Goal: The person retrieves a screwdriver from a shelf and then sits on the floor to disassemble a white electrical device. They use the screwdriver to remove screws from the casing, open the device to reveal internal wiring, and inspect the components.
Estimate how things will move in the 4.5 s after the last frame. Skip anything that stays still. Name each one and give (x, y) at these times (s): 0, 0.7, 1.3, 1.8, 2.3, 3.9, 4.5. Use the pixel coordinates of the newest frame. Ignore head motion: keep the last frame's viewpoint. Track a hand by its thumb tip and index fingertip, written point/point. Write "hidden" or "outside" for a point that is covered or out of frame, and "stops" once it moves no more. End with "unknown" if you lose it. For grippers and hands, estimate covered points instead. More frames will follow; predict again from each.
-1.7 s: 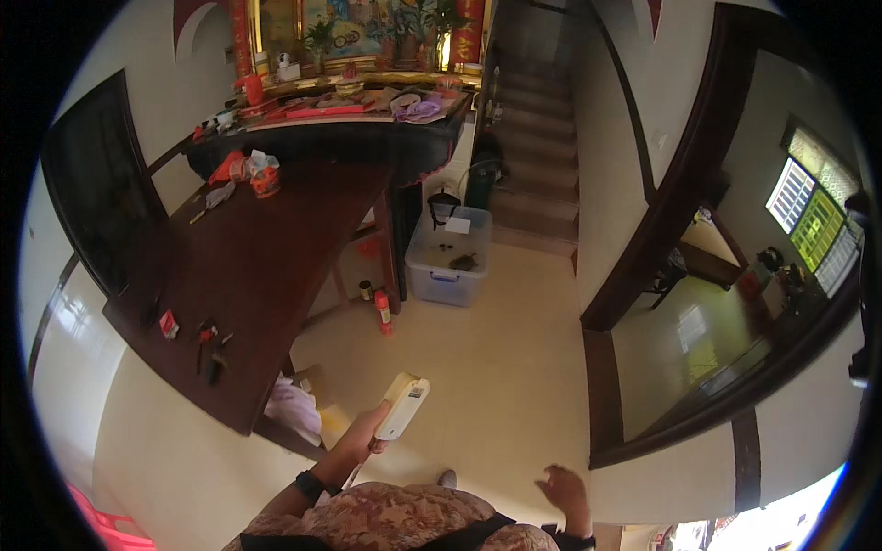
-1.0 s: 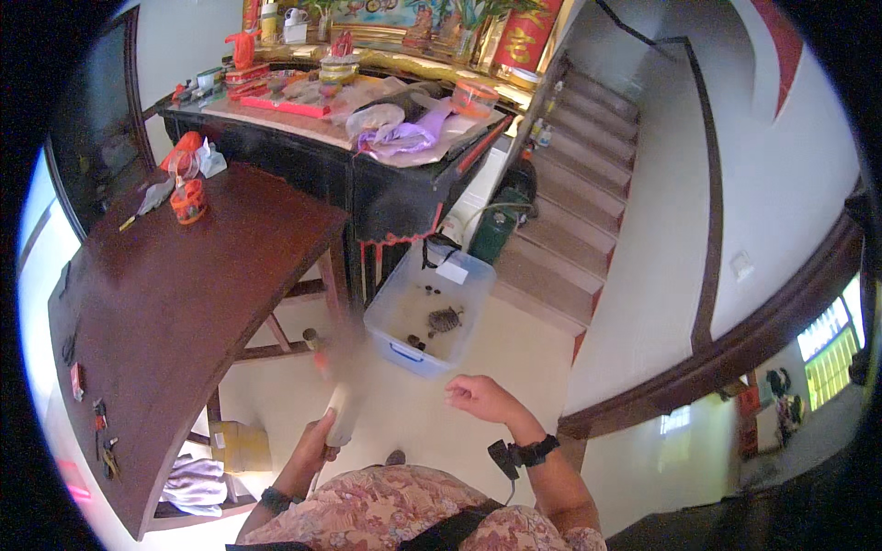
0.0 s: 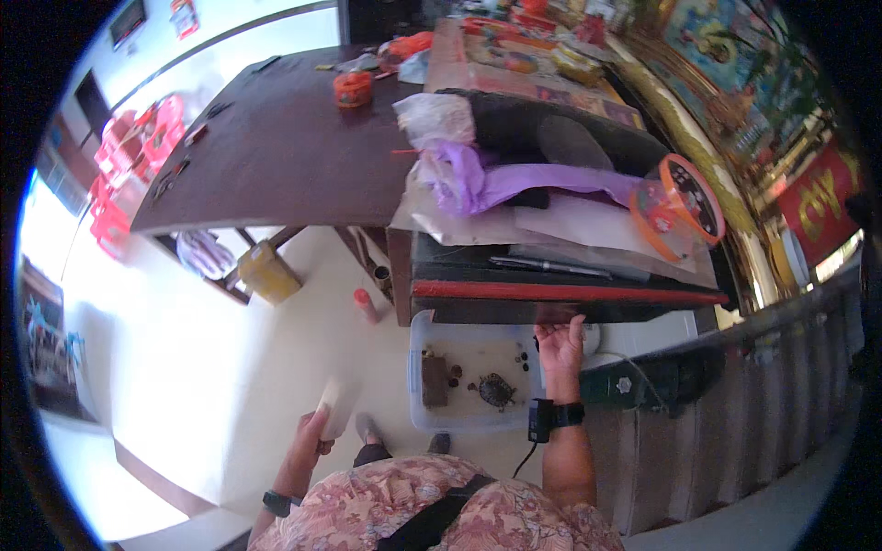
white power strip with cord: (331, 409) (316, 413) (321, 432) (325, 433) (328, 432) (337, 432) (354, 411)
clear-handled screwdriver: hidden hidden hidden hidden (565, 397) (602, 395) (688, 351)
wooden drawer with black front: (551, 311) (552, 380) (563, 377) stops
silver and black bubble mailer: hidden (552, 325) (552, 325) (552, 325) (552, 325) (568, 326) (584, 323)
left hand: (322, 405)/(338, 424) (296, 412)/(318, 427) (301, 434)/(321, 443) (307, 435)/(327, 446) (307, 433)/(329, 444) (317, 433)/(339, 442) (334, 409)/(354, 424)
right hand: (582, 321)/(563, 306) (563, 436)/(551, 425) (625, 399)/(622, 386) (582, 384)/(583, 378) (616, 346)/(621, 336) (617, 399)/(611, 394) (676, 370)/(671, 364)

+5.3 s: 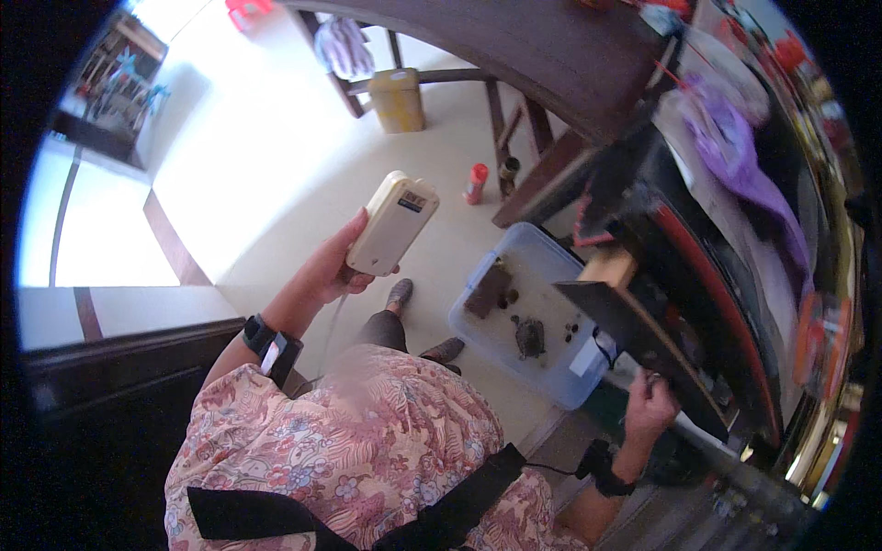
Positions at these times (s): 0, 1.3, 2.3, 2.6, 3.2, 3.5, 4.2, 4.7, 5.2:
white power strip with cord: (393, 223) (184, 238) (278, 238) (323, 266) (357, 270) (356, 277) (349, 292) (371, 280) (383, 267)
clear-handled screwdriver: (649, 382) (262, 138) (613, 363) (616, 401) (615, 489) (629, 487) (666, 480) (699, 471) (587, 435)
wooden drawer with black front: (641, 337) hidden (658, 325) (638, 318) (622, 380) (622, 380) (622, 380) (622, 380) (639, 382)
left hand: (356, 208)/(396, 238) (171, 240)/(192, 242) (261, 230)/(280, 244) (294, 258)/(323, 279) (336, 260)/(358, 281) (335, 267)/(358, 288) (326, 282)/(353, 301) (349, 269)/(373, 291) (362, 255)/(386, 277)
right hand: (637, 371)/(643, 380) (250, 142)/(257, 150) (631, 349)/(624, 351) (637, 330)/(649, 321) (602, 471)/(606, 461) (649, 414)/(659, 403) (613, 411)/(617, 397) (680, 479)/(690, 462) (586, 424)/(604, 414)

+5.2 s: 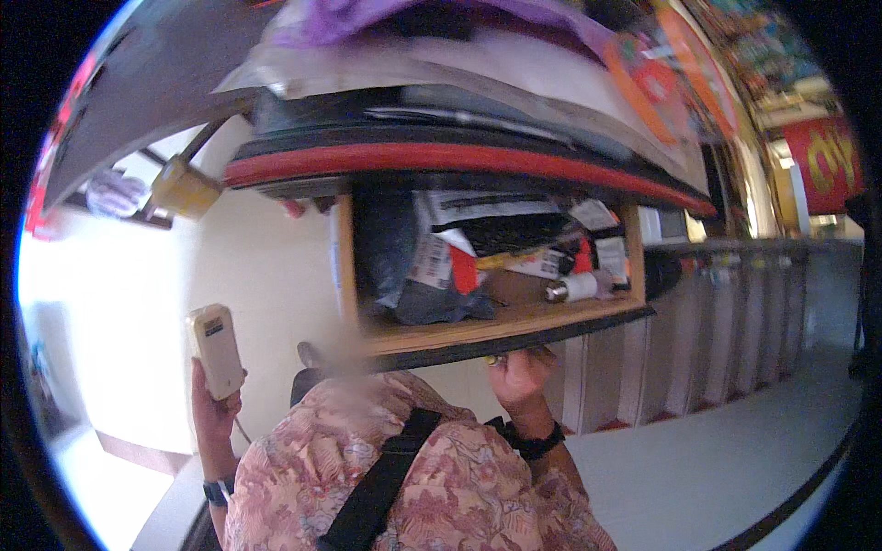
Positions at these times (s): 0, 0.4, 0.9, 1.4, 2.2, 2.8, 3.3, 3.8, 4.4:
white power strip with cord: (216, 351) (232, 371) (160, 391) (80, 426) hidden hidden hidden hidden hidden
clear-handled screwdriver: (499, 360) (331, 339) (177, 304) (107, 280) (35, 315) hidden hidden hidden hidden
wooden drawer with black front: (492, 273) (510, 209) hidden hidden hidden hidden hidden hidden hidden
left hand: (193, 357)/(227, 357) (210, 390)/(244, 383) (153, 408)/(173, 394) (85, 446)/(86, 424) unknown
right hand: (494, 345)/(501, 324) (506, 230)/(519, 239) (235, 303)/(241, 294) (110, 285)/(105, 281) (35, 318)/(35, 317) unknown

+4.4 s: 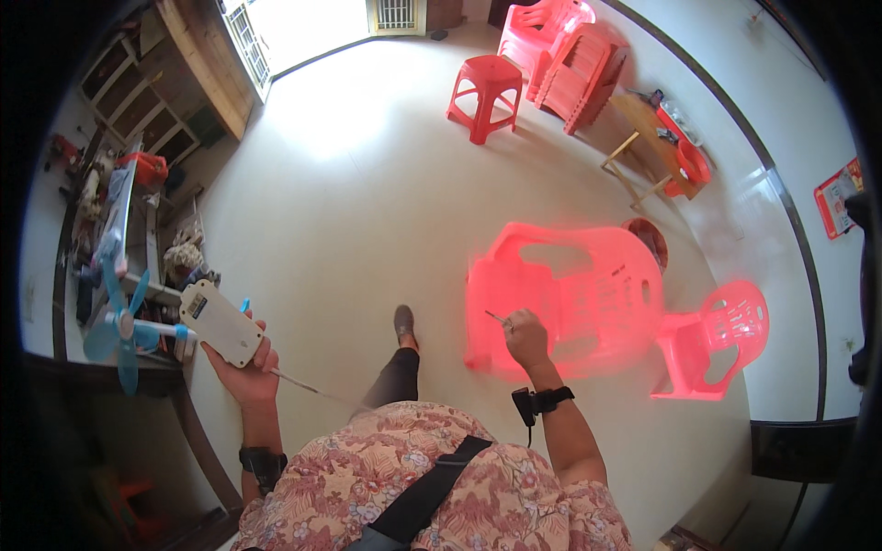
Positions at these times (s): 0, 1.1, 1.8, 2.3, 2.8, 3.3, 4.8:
white power strip with cord: (220, 322) (400, 106) (437, 64) (441, 57) (448, 57) (456, 62) (445, 69)
clear-handled screwdriver: (502, 320) hidden hidden (523, 160) (522, 149) (539, 157) (502, 79)
pink plastic armchair: (565, 300) (554, 300) (513, 203) (493, 170) (440, 163) (450, 191) (524, 63)
left hand: (202, 337)/(247, 308) (390, 95)/(393, 112) (433, 53)/(437, 68) (434, 50)/(443, 61) (443, 49)/(450, 61) (449, 53)/(456, 66) (431, 65)/(446, 71)
right hand: (504, 325)/(511, 324) (522, 279)/(527, 288) (489, 187)/(492, 198) (512, 159)/(511, 162) (513, 150)/(511, 150) (528, 159)/(527, 159) (499, 81)/(503, 81)

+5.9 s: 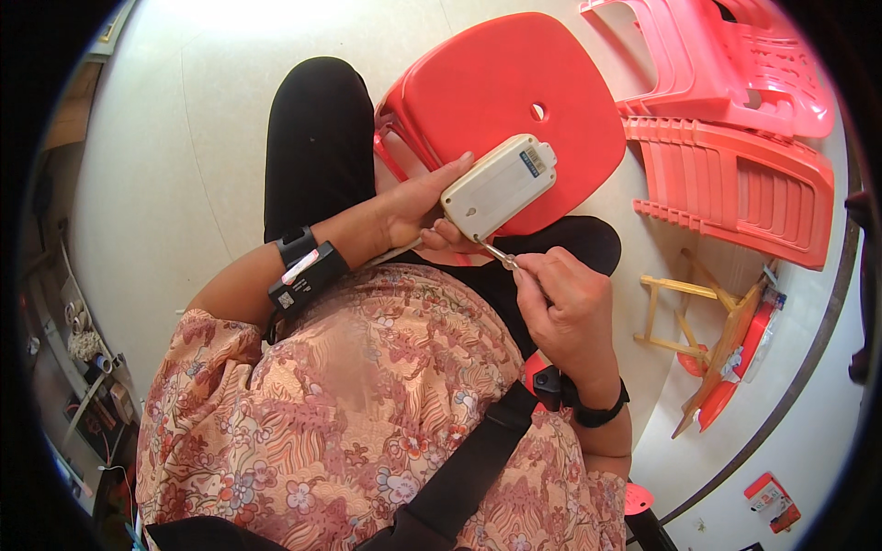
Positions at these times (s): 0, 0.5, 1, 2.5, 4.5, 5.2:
white power strip with cord: (499, 186) (504, 189) (508, 189) (521, 127) (556, 104) (548, 103)
clear-handled screwdriver: (509, 262) (510, 264) (508, 263) (540, 230) (532, 192) (527, 189)
left hand: (467, 150)/(501, 202) (473, 155)/(506, 207) (475, 155)/(507, 210) (481, 93)/(509, 147) (532, 84)/(522, 144) (523, 81)/(517, 139)
right hand: (520, 274)/(523, 266) (518, 275)/(528, 276) (510, 278)/(525, 279) (540, 235)/(561, 214) (535, 203)/(545, 218) (523, 200)/(540, 214)

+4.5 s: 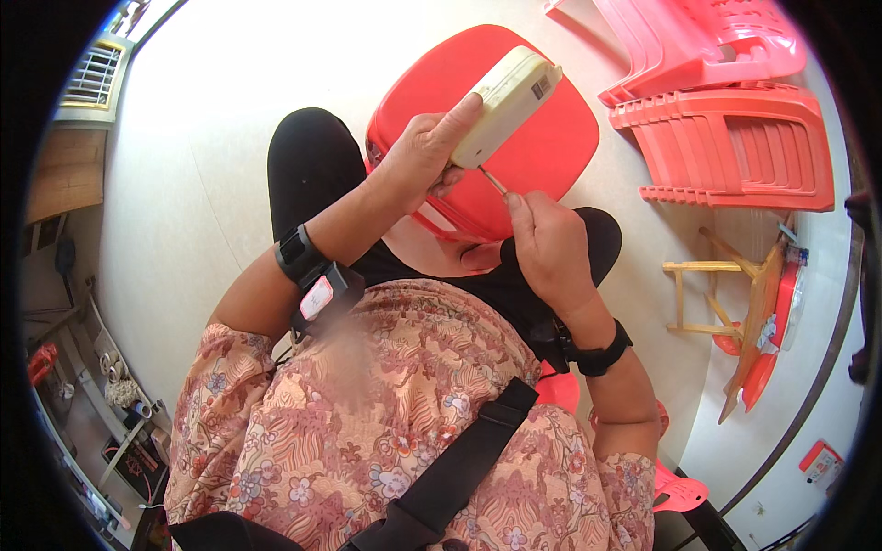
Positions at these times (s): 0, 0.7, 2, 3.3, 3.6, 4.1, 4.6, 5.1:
white power strip with cord: (504, 106) (498, 107) (498, 106) (491, 106) (489, 104) (488, 103) (486, 105) (463, 95)
clear-handled screwdriver: (507, 194) (504, 193) (501, 186) (501, 182) (496, 180) (499, 181) (502, 180) (515, 207)
left hand: (474, 94)/(487, 151) (466, 94)/(482, 148) (473, 99)/(480, 149) (465, 97)/(471, 149) (458, 96)/(470, 146) (456, 92)/(476, 139) (450, 91)/(475, 135) (411, 82)/(471, 115)
right hand: (512, 203)/(525, 216) (502, 203)/(522, 213) (500, 193)/(519, 198) (500, 186)/(517, 186) (498, 191)/(514, 193) (501, 187)/(518, 191) (511, 193)/(522, 191) (526, 229)/(526, 205)

